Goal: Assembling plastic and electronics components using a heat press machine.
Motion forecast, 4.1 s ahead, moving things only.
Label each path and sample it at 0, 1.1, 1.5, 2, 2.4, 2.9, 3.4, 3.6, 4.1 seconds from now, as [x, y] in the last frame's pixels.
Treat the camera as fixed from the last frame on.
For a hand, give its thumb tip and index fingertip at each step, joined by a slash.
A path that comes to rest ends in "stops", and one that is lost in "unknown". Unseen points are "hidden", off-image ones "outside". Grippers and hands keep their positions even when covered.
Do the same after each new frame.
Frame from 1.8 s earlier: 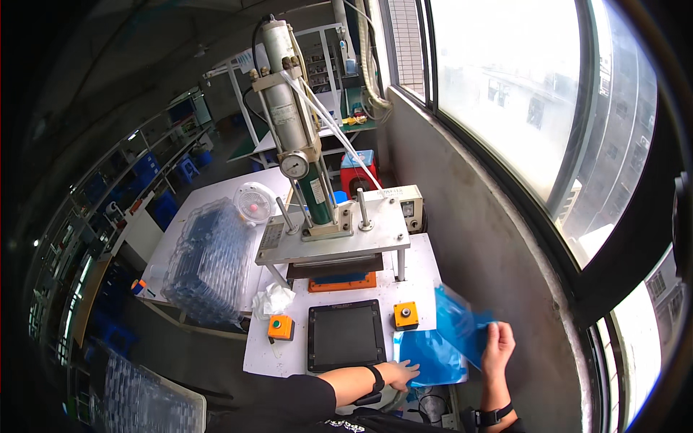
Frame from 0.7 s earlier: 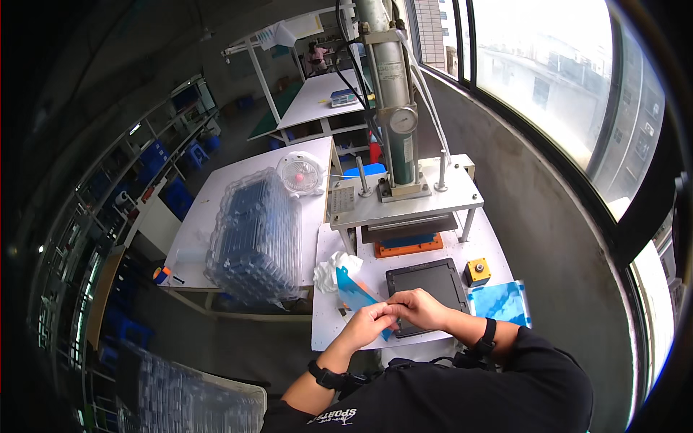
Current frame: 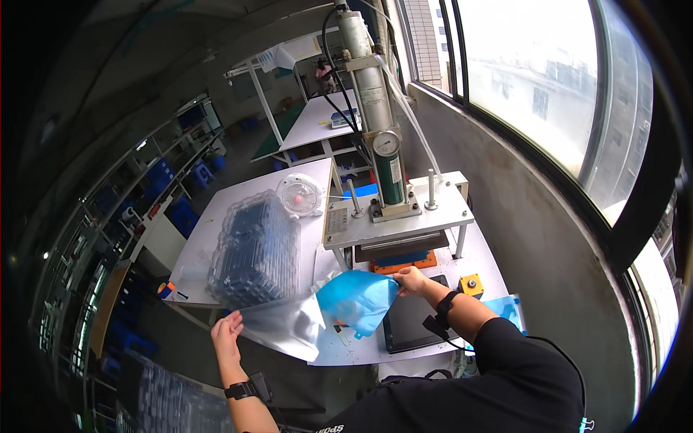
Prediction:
blue adhesive film sheet: [357, 300] [417, 310] stops
clear backing film: [284, 327] [369, 382] [383, 378] [391, 376] [391, 372] [392, 366] [392, 359] [382, 332] hidden
left hand: [228, 323]/[234, 323] [375, 355]/[379, 340] [383, 351]/[388, 338] [390, 351]/[391, 340] [391, 354]/[393, 343] [389, 349]/[391, 343] [387, 331]/[391, 320] [389, 335]/[376, 313] [353, 397]/[346, 392]
right hand: [394, 275]/[391, 281] [451, 316]/[454, 320] [449, 315]/[452, 319] [452, 315]/[462, 313] [455, 322]/[462, 322] [453, 319]/[457, 319] [408, 353]/[402, 332] [391, 348]/[385, 350] [443, 386]/[441, 384]

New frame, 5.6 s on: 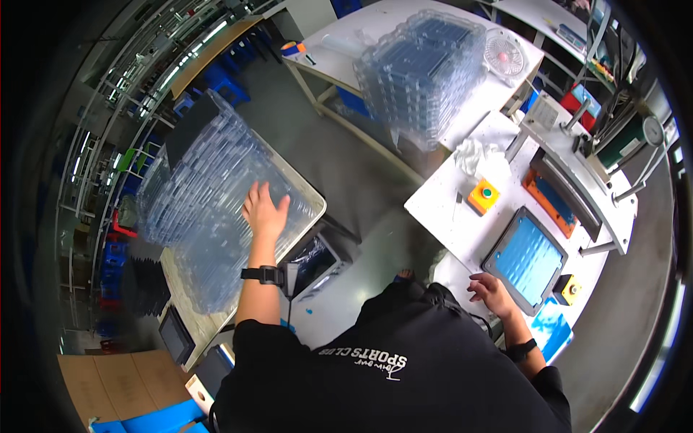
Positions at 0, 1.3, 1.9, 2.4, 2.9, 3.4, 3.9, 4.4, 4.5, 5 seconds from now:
clear plastic tray: [420, 54] [408, 9] [391, 95] [251, 230] [221, 253] [231, 215] stops
thin grey plate: hidden [406, 63] [406, 63] [406, 63] [406, 63] [406, 63] [410, 66] [399, 28] [423, 19] [517, 195]
left hand: [283, 199]/[262, 184] [393, 35]/[381, 41] [309, 254]/[268, 254] [219, 321]/[200, 318] [190, 319]/[193, 327] [206, 253]/[196, 253] [403, 79]/[407, 68] [397, 38]/[397, 34] [399, 15]/[396, 14] [480, 182]/[476, 181]
right hand: [473, 284]/[471, 280] [500, 308]/[506, 303] [619, 118]/[587, 97] [364, 168]/[367, 156] [283, 205]/[291, 184] [332, 215]/[339, 198] [488, 255]/[491, 252] [486, 302]/[489, 299] [493, 300]/[497, 295] [537, 249]/[558, 234]

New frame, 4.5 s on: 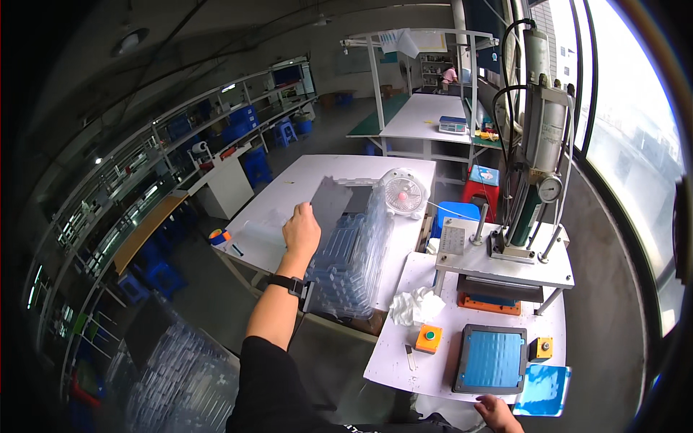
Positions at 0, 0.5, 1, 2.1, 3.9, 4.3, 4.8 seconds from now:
thin grey plate: [328, 210] [453, 330] [478, 331] [493, 358] [496, 361] [491, 369] hidden
left hand: [308, 215]/[305, 212] [418, 337]/[415, 337] [443, 352]/[432, 338] [458, 367]/[455, 364] [423, 387]/[418, 385] outside unknown
right hand: [476, 405]/[479, 399] [490, 354]/[504, 330] [505, 350]/[504, 347] [511, 372]/[515, 369] [467, 362]/[475, 352] outside outside

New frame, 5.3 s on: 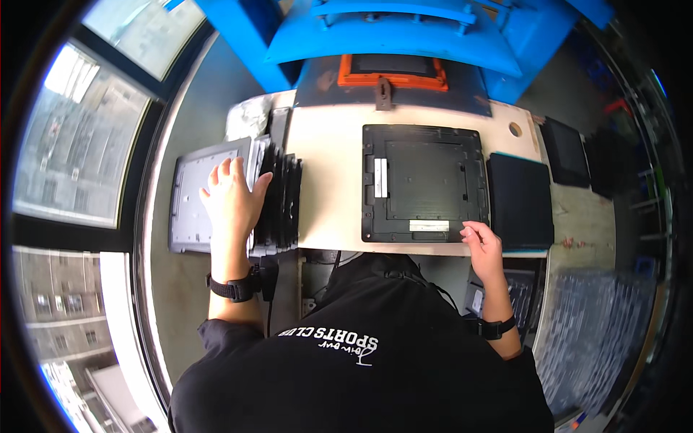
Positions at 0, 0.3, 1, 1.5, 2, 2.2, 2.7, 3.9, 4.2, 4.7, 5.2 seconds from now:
dark grey vented cover panel: [208, 195] [208, 200] [199, 109] [495, 203] [487, 180] [504, 137] [556, 186] [469, 97] [410, 77] [412, 74] [414, 70]
dark grey vented cover panel: [392, 65] [392, 65] [392, 65] [392, 65] [392, 65] [392, 65] hidden [410, 190] [406, 186] stops
left hand: [264, 177]/[240, 164] [235, 207]/[222, 204] [207, 133]/[198, 147] [431, 192]/[409, 160] [408, 152]/[417, 151] [400, 130]/[401, 137] [363, 66]/[359, 57] [368, 182]/[348, 197] [371, 127]/[357, 105] [376, 102]/[363, 72] [374, 103]/[361, 74]
right hand: [469, 230]/[466, 223] [464, 220]/[457, 216] [503, 220]/[494, 219] [520, 191]/[508, 181] [489, 218]/[489, 182] [547, 174]/[545, 165] [585, 234]/[585, 224] [468, 120]/[453, 103] [405, 91]/[386, 80] [380, 64]/[380, 62] [429, 101]/[431, 77]

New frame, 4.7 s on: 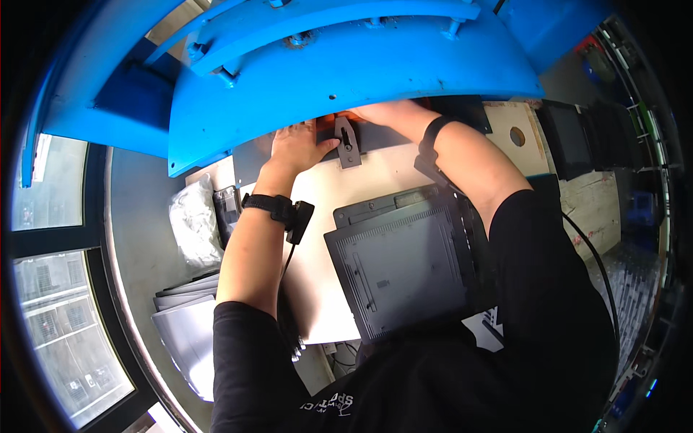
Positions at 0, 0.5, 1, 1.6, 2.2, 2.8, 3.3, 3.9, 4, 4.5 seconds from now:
dark grey vented cover panel: [403, 271] [403, 271] [403, 271] [395, 252] [463, 319] [561, 331] [533, 322] [525, 314] [530, 315] [531, 328]
left hand: [336, 145]/[307, 105] [335, 149]/[305, 108] [325, 201]/[297, 172] [328, 264]/[318, 257] [439, 263]/[431, 244] [511, 412]/[549, 308] [500, 345]/[499, 306] [488, 332]/[510, 328] [502, 354]/[528, 351] [498, 382]/[492, 350]
right hand: [328, 97]/[326, 89] [404, 124]/[401, 87] [471, 183]/[468, 157] unknown

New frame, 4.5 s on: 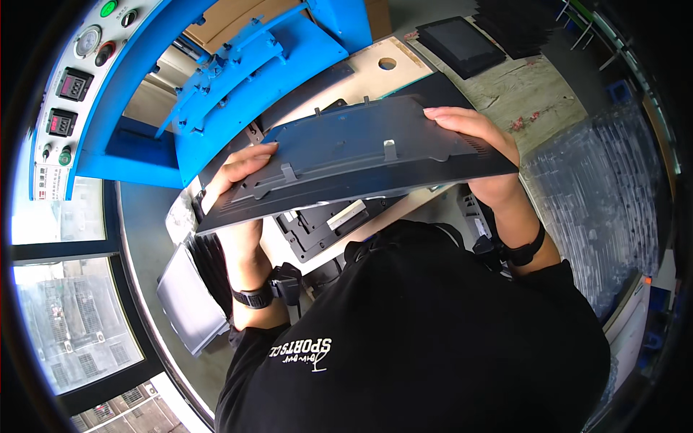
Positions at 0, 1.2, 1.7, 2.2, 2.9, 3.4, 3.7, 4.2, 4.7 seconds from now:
dark grey vented cover panel: [355, 157] [341, 156] [320, 133] [333, 149] [345, 157] [325, 132] [338, 153] [332, 95] [373, 86]
left hand: [269, 179]/[263, 161] [258, 186]/[223, 148] [273, 168]/[258, 152] [263, 177]/[221, 144] [276, 180]/[255, 164] [263, 161]/[158, 146] [271, 172]/[234, 162] [242, 145]/[254, 127] [298, 123]/[312, 109]
right hand: [456, 141]/[443, 118] [444, 133]/[431, 115] [451, 135]/[462, 85] [433, 145]/[412, 122] [444, 143]/[441, 108] [429, 144]/[411, 113] [448, 148]/[427, 124] [410, 162]/[386, 128] [426, 147]/[412, 140]

